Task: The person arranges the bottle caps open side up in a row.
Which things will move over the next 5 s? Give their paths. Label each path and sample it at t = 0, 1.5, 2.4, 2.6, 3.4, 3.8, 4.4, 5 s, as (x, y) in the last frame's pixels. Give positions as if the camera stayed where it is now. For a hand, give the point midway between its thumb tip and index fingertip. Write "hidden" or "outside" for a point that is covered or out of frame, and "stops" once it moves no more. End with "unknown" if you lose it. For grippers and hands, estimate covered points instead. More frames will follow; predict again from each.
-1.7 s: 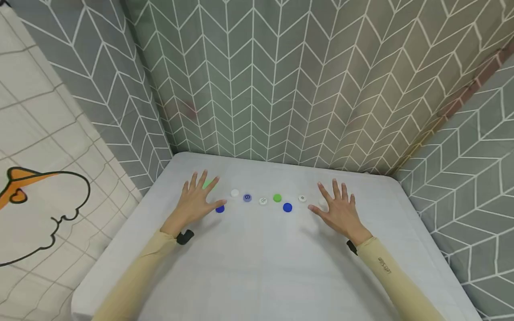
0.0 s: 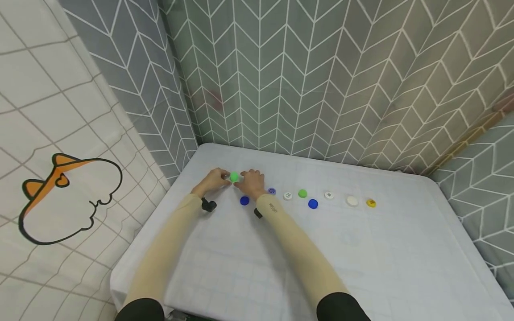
bright green bottle cap: (234, 177) (236, 189) (236, 195) (241, 200) (242, 235) (241, 237) (241, 240) (241, 243)
left hand: (227, 179) (231, 192) (232, 196) (235, 202) (237, 240) (234, 240) (234, 243) (234, 237)
right hand: (235, 179) (231, 192) (232, 200) (236, 205) (241, 242) (240, 244) (240, 247) (244, 238)

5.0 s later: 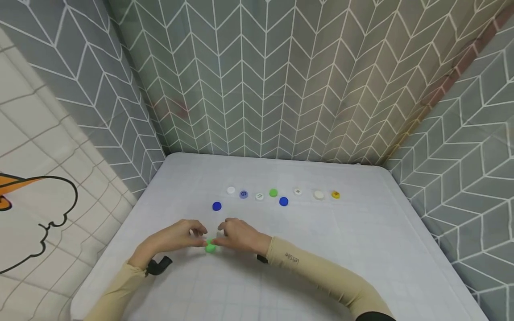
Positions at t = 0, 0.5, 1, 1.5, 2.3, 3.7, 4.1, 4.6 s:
dark blue bottle cap: (217, 206) (217, 206) (217, 206) (217, 206) (219, 207) (232, 214) stops
left hand: (203, 241) (211, 214) (213, 199) (211, 208) (213, 210) (228, 218) stops
right hand: (213, 242) (226, 213) (226, 199) (220, 207) (218, 211) (230, 218) (232, 218) (235, 214)

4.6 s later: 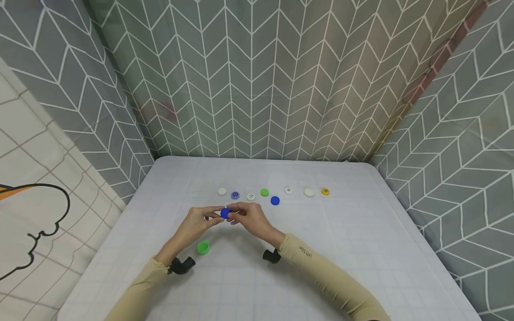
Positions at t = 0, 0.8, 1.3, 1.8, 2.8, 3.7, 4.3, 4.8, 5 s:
dark blue bottle cap: (225, 213) (227, 205) (225, 207) (222, 228) (222, 247) stops
left hand: (221, 215) (223, 207) (222, 211) (218, 232) (218, 253) (217, 206) (210, 189) (214, 194) (216, 195)
right hand: (225, 213) (227, 207) (223, 208) (219, 231) (219, 253) (222, 198) (224, 186) (223, 193) (222, 195)

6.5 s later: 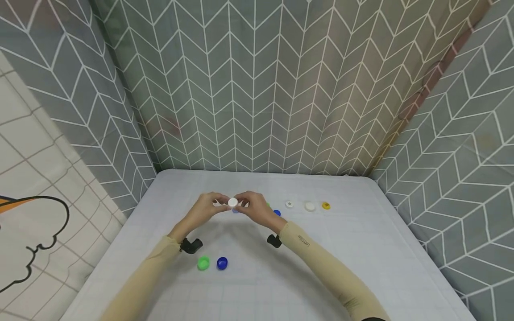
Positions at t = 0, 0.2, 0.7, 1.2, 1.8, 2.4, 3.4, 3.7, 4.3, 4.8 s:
plain white bottle cap: (233, 202) (236, 207) (237, 209) (239, 209) (239, 212) (240, 224) (237, 262) stops
left hand: (228, 206) (231, 212) (233, 212) (233, 209) (235, 215) (238, 230) (233, 267) unknown
right hand: (230, 206) (233, 210) (234, 210) (236, 210) (236, 215) (239, 229) (237, 265) (237, 261) (243, 207) (239, 208)

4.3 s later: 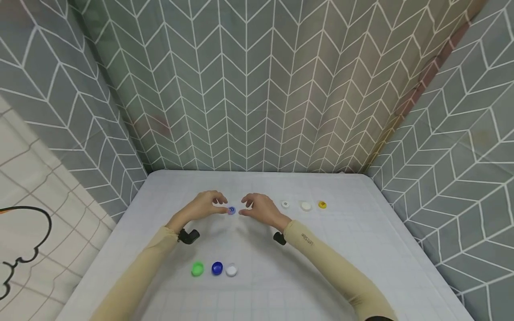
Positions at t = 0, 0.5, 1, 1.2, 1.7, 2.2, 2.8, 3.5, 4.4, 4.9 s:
translucent purple-blue bottle cap: (231, 210) (231, 210) (232, 210) (232, 211) (234, 208) (241, 205) (243, 215) (245, 221) (245, 216) (247, 215)
left hand: (225, 209) (225, 212) (227, 213) (227, 214) (229, 211) (237, 208) (240, 218) (240, 224) (242, 219) (243, 220)
right hand: (238, 209) (233, 210) (232, 212) (232, 213) (233, 211) (240, 207) (244, 215) (245, 224) (246, 220) (245, 217)

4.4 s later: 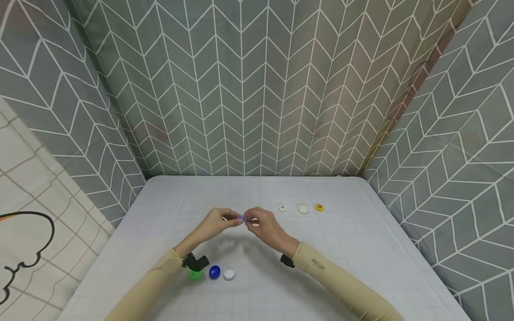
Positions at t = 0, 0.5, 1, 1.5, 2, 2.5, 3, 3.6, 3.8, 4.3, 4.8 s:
translucent purple-blue bottle cap: (242, 218) (243, 217) (245, 226) (247, 248) (248, 262) (248, 269) stops
left hand: (239, 222) (240, 223) (243, 232) (242, 253) (243, 269) (242, 274) (241, 245) (236, 214) (234, 212) (240, 216) (240, 218)
right hand: (242, 223) (242, 219) (243, 231) (246, 253) (246, 267) (247, 276) (247, 257) (249, 212) (250, 210) (247, 216) (246, 218)

